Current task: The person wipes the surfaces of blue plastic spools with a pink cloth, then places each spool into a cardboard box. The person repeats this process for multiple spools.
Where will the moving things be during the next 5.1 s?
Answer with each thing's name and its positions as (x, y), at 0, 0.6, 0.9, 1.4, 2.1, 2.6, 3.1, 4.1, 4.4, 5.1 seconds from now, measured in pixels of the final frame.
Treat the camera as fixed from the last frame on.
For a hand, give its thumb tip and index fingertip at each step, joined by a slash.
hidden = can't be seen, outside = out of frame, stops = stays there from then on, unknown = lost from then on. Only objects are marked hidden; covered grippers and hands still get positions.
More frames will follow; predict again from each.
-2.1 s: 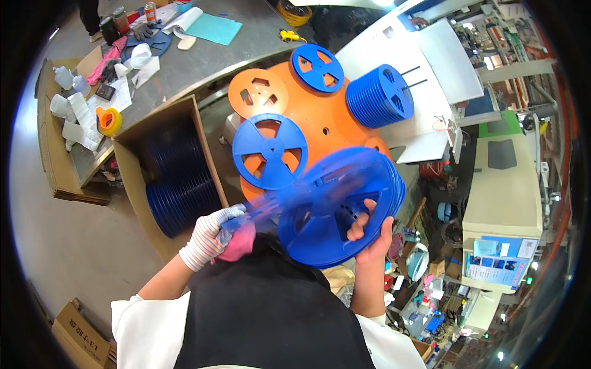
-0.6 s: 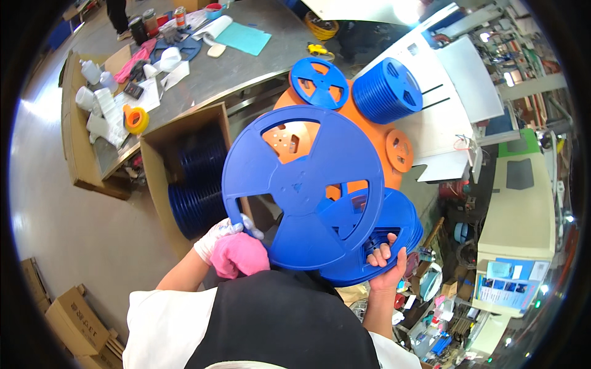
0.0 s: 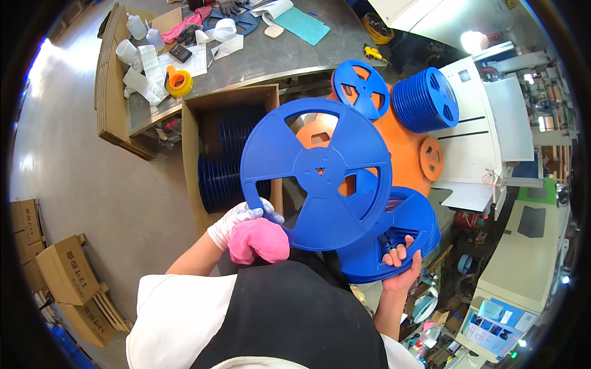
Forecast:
pink cloth: (259, 241) (271, 255) (261, 258) (242, 233) (329, 196) (332, 226) (263, 188) (276, 234) (241, 166) (236, 155)
stack of blue plastic spools: (390, 236) (375, 227) (391, 221) (398, 222) (375, 224) (373, 228) (381, 230) (393, 215) (365, 219) (381, 216)
blue plastic spool: (319, 172) (292, 148) (345, 167) (347, 212) (357, 218) (365, 227) (376, 228) (350, 185) (319, 121) (327, 161)
left hand: (261, 211)/(271, 209) (278, 241)/(283, 224) (246, 216)/(269, 210) (243, 201)/(261, 205) (340, 241)/(353, 237) (348, 248)/(362, 247) (281, 187)/(280, 167) (279, 236)/(297, 226) (276, 197)/(278, 186) (252, 187)/(260, 181)
right hand: (419, 251)/(409, 236) (407, 237)/(398, 219) (413, 229)/(396, 204) (403, 265)/(402, 223) (410, 270)/(404, 226) (425, 273)/(415, 233) (428, 282)/(426, 244) (413, 235)/(405, 220) (388, 232)/(386, 217) (396, 229)/(388, 212)

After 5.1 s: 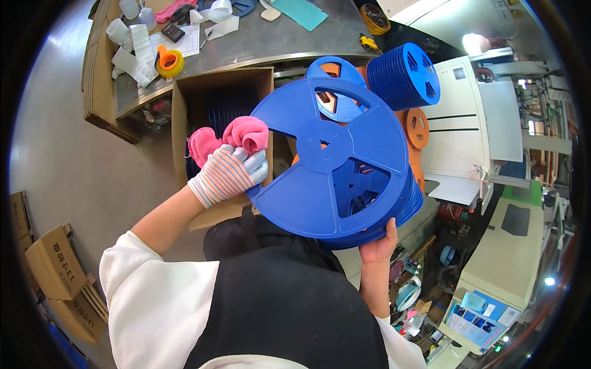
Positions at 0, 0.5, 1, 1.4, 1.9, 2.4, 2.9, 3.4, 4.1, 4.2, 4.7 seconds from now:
pink cloth: (231, 138) (236, 144) (274, 197) (255, 221) (243, 218) (190, 226) (206, 176) (220, 181) (252, 198) (255, 198) (284, 170)
stack of blue plastic spools: (377, 205) (374, 199) (366, 202) (385, 206) (381, 206) (351, 194) (356, 209) (371, 213) (384, 245) (385, 245) (388, 229)
blue plastic spool: (325, 148) (328, 158) (327, 129) (346, 174) (331, 171) (219, 145) (198, 129) hidden hidden hidden hidden
blue plastic spool: hidden hidden hidden hidden hidden (347, 189) (352, 202) (368, 212) (385, 235) (386, 236) (388, 229)
left hand: (247, 172)/(256, 166) (251, 178)/(259, 172) (272, 198)/(280, 194) (265, 213)/(277, 215) (259, 197)/(276, 194) (194, 190)/(199, 184) (203, 156)/(198, 153) (220, 157)/(213, 155) (275, 169)/(274, 166) (277, 172)/(276, 167) (284, 175)/(283, 148)
right hand: (392, 218)/(383, 201) (389, 219)/(382, 199) (394, 224)/(388, 205) (401, 227)/(391, 206) (395, 228)/(386, 210) (382, 212)/(376, 194) (383, 234)/(380, 217) (377, 245)/(377, 229) (377, 255)/(377, 243) (380, 257)/(379, 246) (419, 289)/(408, 284)

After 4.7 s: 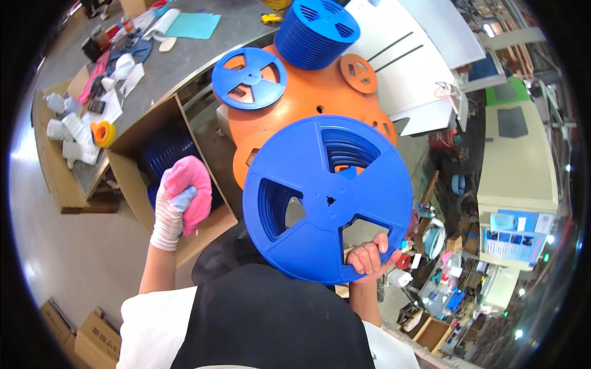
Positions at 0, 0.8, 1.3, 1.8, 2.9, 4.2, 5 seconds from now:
pink cloth: (190, 189) (275, 206) (288, 212) (274, 222) (194, 252) (164, 229) (180, 230)
stack of blue plastic spools: (330, 199) (313, 217) (304, 218) (303, 217) (334, 208) (311, 196) (303, 184)
blue plastic spool: (330, 199) (310, 214) (302, 214) (301, 214) (230, 168) (141, 190) hidden
blue plastic spool: hidden hidden hidden hidden (322, 206) (300, 190) (302, 178)
left hand: (189, 194)/(183, 170) (296, 211)/(298, 191) (311, 239)/(335, 215) (280, 240)/(298, 224) (190, 236)/(199, 229) (156, 213)/(151, 209) (183, 220)/(176, 211)
right hand: (400, 253)/(382, 253) (386, 263)/(359, 269) (378, 265)/(347, 270) (380, 245)/(353, 252) (374, 213)/(351, 201) (353, 197)/(339, 192) (381, 210)/(358, 198)

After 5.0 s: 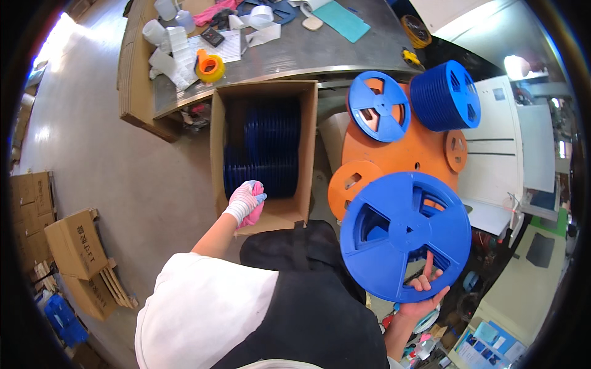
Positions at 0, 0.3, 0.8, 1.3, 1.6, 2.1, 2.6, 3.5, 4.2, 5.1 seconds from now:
pink cloth: (253, 203) (281, 196) (310, 171) (342, 273) (357, 218) (354, 230) (370, 230) (290, 213) (280, 251) (259, 248)
stack of blue plastic spools: (406, 236) (400, 236) (397, 241) (393, 251) (395, 253) (391, 257) (391, 258) (401, 243) (406, 243) (399, 241)
blue plastic spool: (408, 231) (400, 236) (396, 239) (391, 247) (393, 249) (390, 253) (391, 253) (402, 237) (338, 167) (308, 174)
left hand: (262, 196)/(258, 184) (281, 195)/(285, 173) (318, 176)/(316, 160) (344, 298)/(365, 297) (370, 249)/(386, 240) (358, 258)/(377, 256) (401, 254)/(404, 244) (319, 238)/(341, 234) (281, 227)/(294, 211) (265, 227)/(274, 215)
right hand: (448, 285)/(440, 269) (443, 292)/(436, 278) (443, 292)/(433, 281) (438, 294)/(424, 286) (435, 298)/(421, 291) (431, 301)/(417, 294) (432, 300)/(414, 294) (446, 290)/(436, 277) (446, 271)/(430, 255) (442, 269)/(428, 254)

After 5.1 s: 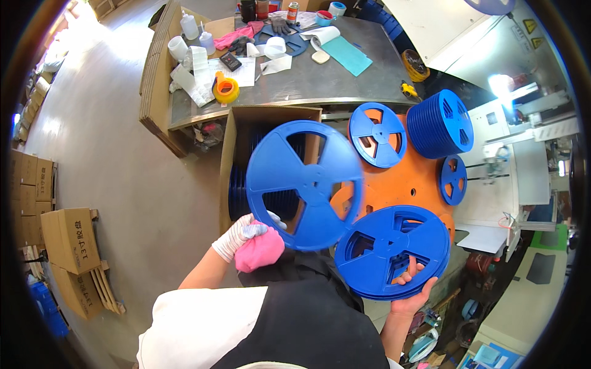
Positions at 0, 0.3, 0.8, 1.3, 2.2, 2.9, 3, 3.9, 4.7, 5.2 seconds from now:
pink cloth: (260, 249) (243, 222) (246, 218) (275, 208) (287, 209) (284, 247) (284, 247) (255, 227) (251, 213) (280, 220)
stack of blue plastic spools: (392, 252) (391, 253) (390, 259) (398, 248) (389, 244) (409, 263) (409, 263) (394, 254) (392, 255) (400, 244)
blue plastic spool: (309, 184) (236, 163) (244, 167) hidden hidden hidden hidden hidden hidden hidden
blue plastic spool: (391, 244) (389, 245) (390, 251) (399, 248) (388, 236) (366, 214) (365, 214) (276, 163) (243, 164) hidden
blue plastic spool: hidden hidden hidden hidden hidden (405, 255) (405, 255) (393, 246) (390, 247) (403, 239)
left hand: (267, 229)/(276, 220) (243, 202)/(235, 191) (247, 199)/(239, 188) (279, 200)/(280, 170) (308, 238)/(330, 229) (301, 226)/(308, 230) (300, 225)/(307, 230) (256, 204)/(258, 200) (244, 192)/(234, 186) (284, 214)/(280, 186)
right hand: (436, 277)/(421, 264) (435, 279)/(420, 265) (432, 290)/(418, 274) (441, 304)/(428, 296) (446, 287)/(429, 262) (438, 281)/(421, 264) (438, 280)/(421, 264) (437, 275)/(422, 259) (435, 276)/(418, 262) (445, 291)/(434, 275)

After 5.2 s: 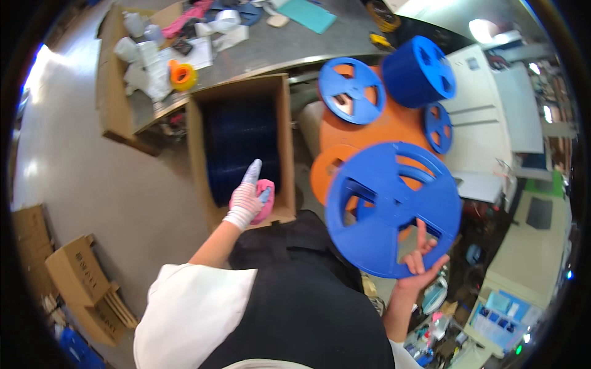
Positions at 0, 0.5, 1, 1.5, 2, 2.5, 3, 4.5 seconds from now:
pink cloth: (263, 200) (264, 188) (272, 195) (292, 232) (269, 230) (239, 216) (229, 193) (355, 222)
stack of blue plastic spools: (394, 208) (387, 204) (386, 206) (422, 219) (405, 226) (393, 213) (391, 217) (367, 219)
blue plastic spool: (396, 203) (387, 204) (381, 200) (353, 166) (336, 163) (254, 147) (210, 142) hidden
left hand: (266, 194)/(255, 165) (298, 211)/(322, 202) (296, 214)/(317, 202) (299, 208)/(304, 206) (276, 205)/(284, 205) (238, 191)/(238, 188) (213, 173)/(208, 172) (363, 233)/(386, 224)
right hand: (449, 254)/(434, 239) (446, 255)/(427, 256) (452, 247)/(429, 238) (450, 233)/(428, 220) (445, 237)/(421, 232) (440, 229)/(420, 230) (438, 232)/(416, 234) (426, 247)/(401, 259)

